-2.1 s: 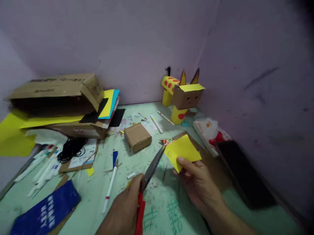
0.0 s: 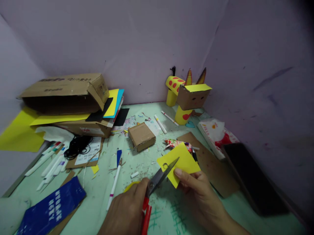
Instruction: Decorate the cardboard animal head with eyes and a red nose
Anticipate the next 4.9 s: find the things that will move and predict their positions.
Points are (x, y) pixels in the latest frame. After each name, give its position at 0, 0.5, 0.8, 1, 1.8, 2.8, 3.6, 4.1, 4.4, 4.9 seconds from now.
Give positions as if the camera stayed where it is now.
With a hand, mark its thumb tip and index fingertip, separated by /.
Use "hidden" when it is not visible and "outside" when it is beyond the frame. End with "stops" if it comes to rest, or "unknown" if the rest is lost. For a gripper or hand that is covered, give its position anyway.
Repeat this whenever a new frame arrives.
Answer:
red and yellow handled scissors: (151, 187) (102, 174) (102, 171) (101, 169) (115, 173) (134, 182) (128, 187) (118, 174) (109, 182) (119, 183)
small yellow paper sheet: (179, 164) (175, 149) (160, 147) stops
tiny yellow paper cutout: hidden (157, 178) (157, 178) (157, 178) hidden (148, 201) hidden hidden hidden hidden
white marker with magenta band: (114, 185) (114, 185) (114, 185) (114, 185) (114, 185) (114, 185) (114, 185) (118, 186) (122, 187) (127, 199)
white marker cap: (134, 174) (134, 174) (134, 174) (134, 174) (134, 174) hidden hidden hidden (142, 170) (143, 175)
left hand: (142, 202)/(149, 179) (107, 183)/(112, 173) (98, 176)/(108, 172) (95, 176)/(103, 174) (117, 175)/(120, 171) (152, 200)/(145, 190) (127, 197)/(130, 185) (111, 178)/(118, 177) (122, 193)/(119, 181) (126, 209)/(125, 191)
right hand: (174, 169)/(176, 174) (172, 155)/(174, 150) (157, 167)/(160, 147) (163, 182)/(158, 169) (161, 181)/(156, 182) (155, 210)/(145, 213) (156, 192)/(153, 197) (137, 178)/(132, 180) (140, 167)/(137, 167) (144, 174)/(141, 174)

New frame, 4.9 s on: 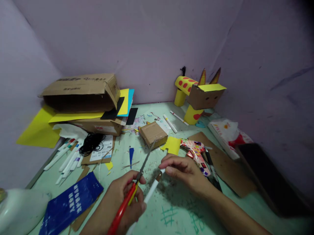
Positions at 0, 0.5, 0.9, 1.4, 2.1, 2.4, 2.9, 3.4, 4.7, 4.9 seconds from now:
red and yellow handled scissors: (138, 179) (143, 185) (145, 183) (108, 162) (129, 171) (142, 176) (145, 179) (153, 186) (162, 183) (163, 182)
tiny yellow paper cutout: hidden hidden hidden (169, 171) (165, 178) (164, 181) (160, 191) (162, 200) (187, 162) (184, 165)
white marker with magenta band: (150, 193) (152, 199) (155, 199) (129, 184) (106, 170) stops
white marker cap: (163, 171) (165, 183) (165, 182) hidden hidden hidden hidden hidden hidden hidden
left hand: (148, 203)/(144, 186) (150, 207)/(149, 195) (154, 202)/(150, 196) (108, 167)/(108, 161) (140, 174)/(135, 170) (162, 190)/(149, 178) (161, 193)/(152, 181) (164, 199)/(161, 186) (155, 193)/(160, 171) (157, 192)/(160, 172)
right hand: (165, 170)/(159, 171) (163, 180)/(163, 186) (162, 176)/(164, 186) (178, 161)/(174, 163) (172, 173)/(168, 175) (161, 176)/(165, 183) (157, 189)/(162, 194) (159, 203)/(165, 202) (188, 162)/(184, 171) (183, 167)/(176, 173)

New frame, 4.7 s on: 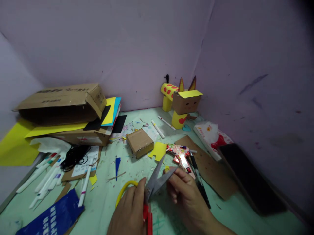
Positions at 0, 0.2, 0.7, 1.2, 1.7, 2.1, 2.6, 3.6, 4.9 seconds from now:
red and yellow handled scissors: (148, 193) (148, 192) (149, 194) (148, 195) (145, 198) (144, 199) (143, 200) (142, 201) (142, 203)
tiny yellow paper cutout: (166, 170) (163, 173) (160, 176) (159, 177) (158, 182) (158, 184) (159, 187) (160, 186) (162, 189)
left hand: (140, 205)/(146, 180) (142, 204)/(146, 181) (136, 212)/(146, 184) (134, 210)/(145, 185) (132, 210)/(144, 187) (128, 211)/(142, 188) (124, 209)/(141, 188) (128, 212)/(142, 189) (125, 214)/(142, 194)
right hand: (166, 170)/(166, 180) (162, 176)/(158, 182) (158, 181)/(153, 184) (159, 184)/(155, 184) (158, 190)/(160, 186) (160, 188)/(159, 192) (163, 188)/(160, 196) (165, 187)/(163, 193) (170, 188)/(164, 192)

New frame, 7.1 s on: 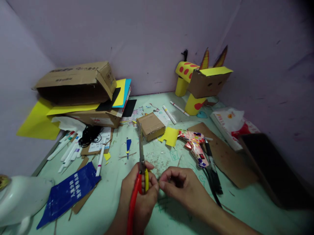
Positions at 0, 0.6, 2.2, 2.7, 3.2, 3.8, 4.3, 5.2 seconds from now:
red and yellow handled scissors: (142, 167) (138, 167) hidden hidden hidden (148, 176) (148, 174) (156, 177)
tiny yellow paper cutout: hidden (160, 179) hidden hidden (169, 171) (161, 191) (161, 188) (174, 165)
right hand: (158, 183)/(160, 187) (157, 183)/(162, 183) (172, 167)/(173, 167) (173, 167)/(174, 168) (167, 172)/(170, 175) (163, 196)/(163, 199) (161, 192)/(162, 194) (172, 169)/(175, 169)

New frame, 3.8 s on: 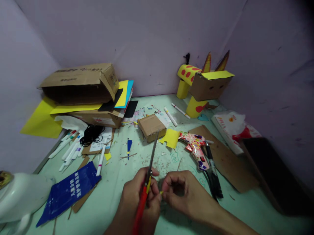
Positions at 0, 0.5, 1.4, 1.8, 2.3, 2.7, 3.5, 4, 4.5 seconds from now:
red and yellow handled scissors: (148, 177) (149, 175) (156, 178) (156, 180) (154, 180) (142, 172) (143, 173) (158, 177) (160, 179)
tiny yellow paper cutout: (161, 193) (161, 190) (174, 167) (171, 173) (166, 181) (163, 187) (161, 188) (175, 163) hidden
left hand: (156, 194)/(156, 178) (159, 188)/(157, 178) (143, 188)/(156, 166) (142, 188)/(155, 169) (145, 187)/(155, 171) (157, 188)/(153, 174) (154, 185)/(154, 176) (148, 187)/(156, 166) (145, 188)/(158, 166)
right hand: (163, 197)/(163, 200) (161, 194)/(162, 195) (173, 171)/(176, 171) (172, 173)/(174, 175) (169, 172)/(173, 173) (159, 189)/(164, 187) (159, 193)/(160, 174) (175, 162)/(182, 160) (175, 166)/(184, 170)

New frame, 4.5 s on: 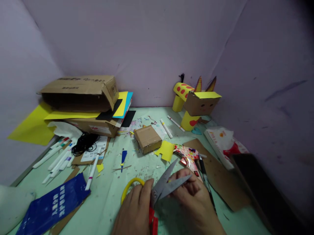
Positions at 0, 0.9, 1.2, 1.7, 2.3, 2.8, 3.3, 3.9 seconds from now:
red and yellow handled scissors: (154, 195) (154, 195) (153, 196) (149, 195) (148, 196) (148, 196) (148, 197) (139, 184)
left hand: (137, 205)/(152, 180) (137, 203)/(152, 182) (136, 204)/(151, 183) (129, 204)/(148, 182) (128, 205)/(147, 185) (127, 204)/(146, 184) (126, 205)/(146, 186) (157, 210)/(148, 187)
right hand: (170, 180)/(179, 185) (171, 186)/(179, 190) (171, 187)/(181, 191) (168, 191)/(184, 189) (173, 191)/(186, 192) (174, 193)/(192, 185) (174, 194)/(191, 185) (156, 215)/(167, 187)

